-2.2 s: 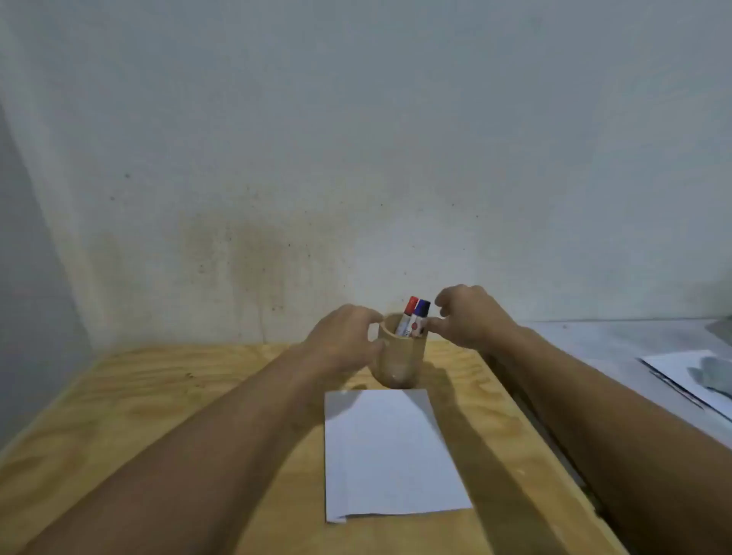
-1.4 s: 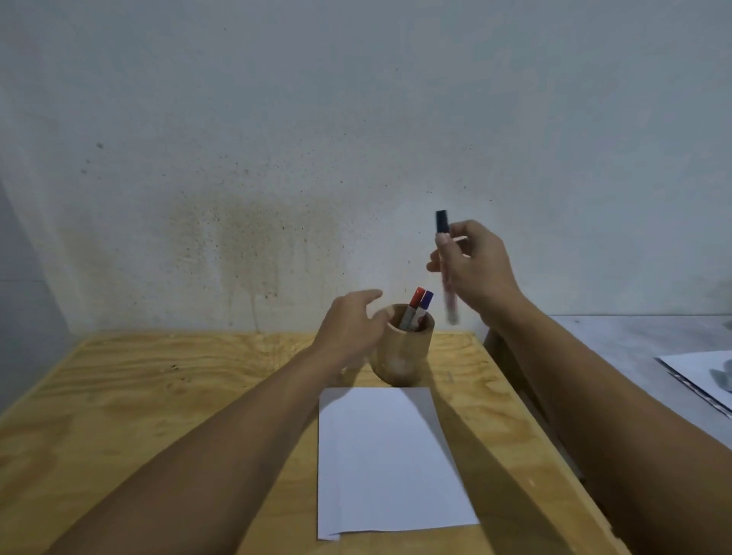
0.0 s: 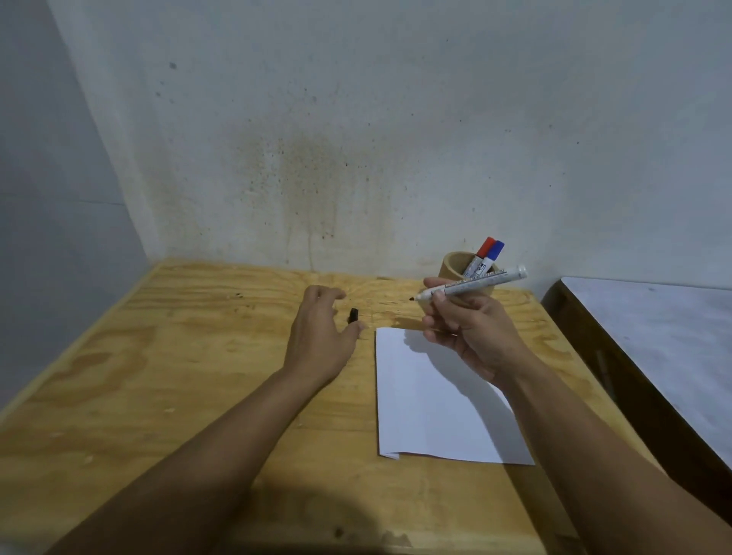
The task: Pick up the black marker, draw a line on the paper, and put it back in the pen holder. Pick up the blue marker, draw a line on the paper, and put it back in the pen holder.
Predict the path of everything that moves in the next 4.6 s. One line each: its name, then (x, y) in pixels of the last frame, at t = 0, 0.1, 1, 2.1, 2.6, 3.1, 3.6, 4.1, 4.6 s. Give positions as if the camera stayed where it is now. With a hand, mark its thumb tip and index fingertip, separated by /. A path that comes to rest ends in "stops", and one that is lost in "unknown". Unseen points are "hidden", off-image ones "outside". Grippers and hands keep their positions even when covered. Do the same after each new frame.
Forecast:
black marker: (470, 285) (454, 283) (427, 313) (438, 296) (458, 284) (478, 278) (528, 223) (511, 246) (495, 268)
blue marker: (487, 262) (487, 262) (487, 262) (487, 262) (487, 262) (487, 262) (487, 262) (488, 258) (533, 191)
black marker cap: (353, 315) (353, 315) (353, 315) (362, 308) (396, 296) (420, 288) (449, 278) (478, 268) (506, 258)
blue marker cap: (495, 249) (495, 249) (495, 249) (495, 249) (495, 249) (495, 249) (495, 249) (494, 244) (545, 139)
left hand: (364, 321)/(348, 292) (372, 333)/(364, 319) (393, 364)/(382, 340) (358, 308)/(360, 302) (387, 300)/(390, 295) (415, 288)/(417, 286) (458, 297)/(456, 256) (437, 301)/(458, 263) (443, 307)/(457, 267)
right hand: (433, 297)/(423, 287) (420, 293)/(411, 294) (392, 330)/(394, 325) (409, 297)/(409, 295) (425, 285)/(425, 289) (451, 274)/(445, 288) (534, 232)/(537, 247) (476, 263)/(493, 258) (537, 155)/(534, 152)

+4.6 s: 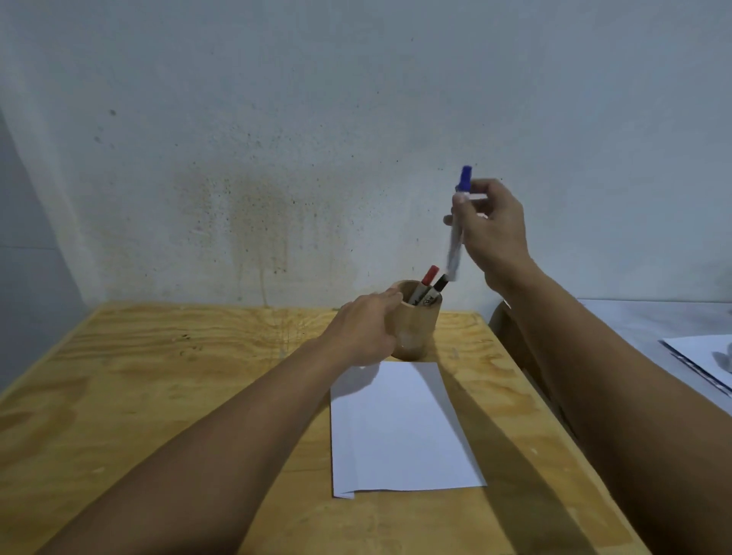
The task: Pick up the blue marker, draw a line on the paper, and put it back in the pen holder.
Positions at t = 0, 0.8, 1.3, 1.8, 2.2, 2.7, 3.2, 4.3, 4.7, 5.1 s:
blue marker: (459, 224) (420, 319) (404, 301) (376, 328) (380, 337) (381, 338) (417, 321) (485, 247) (443, 275) (431, 291)
blue marker cap: (464, 178) (317, 294) (286, 354) (283, 356) (283, 356) (283, 356) (313, 355) (469, 294) (467, 245) (440, 280)
left hand: (389, 335)/(402, 296) (332, 299)/(329, 300) (297, 362)/(292, 353) (347, 398)/(336, 381) (347, 397)/(335, 380) (348, 400)/(337, 381) (310, 356)/(318, 349) (400, 316)/(393, 286) (387, 331)/(403, 301) (383, 331)/(401, 292)
right hand: (459, 192)/(457, 189) (403, 291)/(398, 297) (374, 313)/(367, 303) (347, 354)/(353, 350) (350, 356)/(350, 358) (350, 361)/(349, 366) (389, 321)/(387, 318) (473, 250)/(462, 259) (434, 262)/(452, 246) (410, 282)/(419, 259)

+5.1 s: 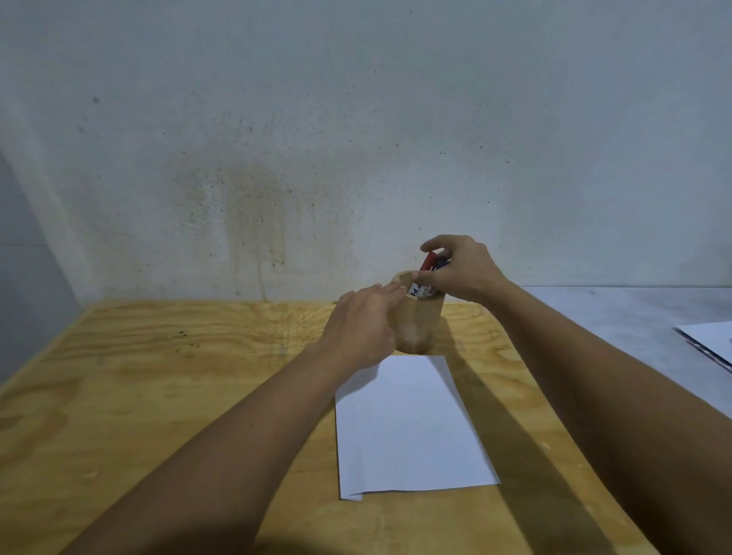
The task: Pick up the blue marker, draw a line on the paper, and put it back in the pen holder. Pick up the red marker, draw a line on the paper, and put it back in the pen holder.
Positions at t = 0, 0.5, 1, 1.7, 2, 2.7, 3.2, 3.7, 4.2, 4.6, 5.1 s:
red marker: (423, 272) (432, 249) (464, 265) (408, 325) (402, 350) (382, 325) (380, 337) (379, 340) (379, 341) (397, 326) (410, 304)
red marker cap: (429, 261) (449, 210) (423, 230) (328, 325) (300, 346) (303, 347) (303, 347) (303, 347) (303, 347) (302, 349) (348, 320)
left hand: (386, 324)/(404, 283) (385, 324)/(407, 282) (395, 281)/(386, 255) (321, 317)/(322, 320) (305, 345)/(309, 337) (352, 394)/(343, 378) (352, 392)/(342, 375) (354, 393)/(342, 373) (354, 393)/(342, 374) (312, 353)/(311, 324) (341, 331)/(342, 318)
right hand: (413, 273)/(422, 249) (441, 212)/(445, 209) (437, 246)/(434, 232) (389, 315)/(395, 313) (398, 328)/(371, 319) (353, 344)/(358, 339) (358, 353)/(359, 352) (356, 354)/(357, 356) (355, 359)/(358, 361) (365, 334)/(375, 329) (386, 304)/(392, 303)

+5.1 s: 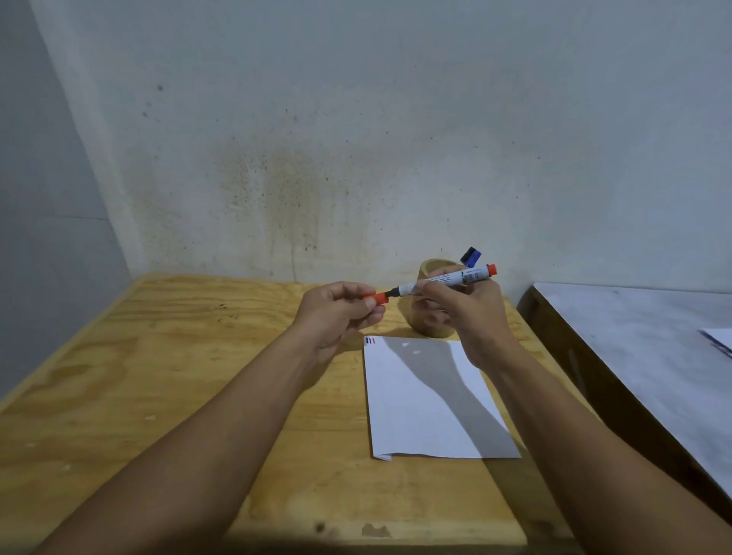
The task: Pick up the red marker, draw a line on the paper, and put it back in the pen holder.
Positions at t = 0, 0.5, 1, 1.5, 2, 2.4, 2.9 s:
red marker: (444, 280) (448, 274) (498, 217) (458, 243) (462, 240) (446, 259) (443, 263)
red marker cap: (380, 299) (397, 290) hidden hidden hidden (455, 233) (449, 245)
left hand: (373, 308)/(374, 296) (392, 296)/(395, 289) (425, 301)/(421, 264) (414, 313)/(432, 276) (412, 315)/(432, 274) (415, 315)/(432, 271) (418, 318)/(434, 268)
right hand: (417, 284)/(422, 284) (424, 275)/(425, 285) (500, 218)/(489, 234) (483, 226)/(466, 229) (490, 217)/(473, 219) (437, 254)/(452, 224) (458, 242)/(450, 236)

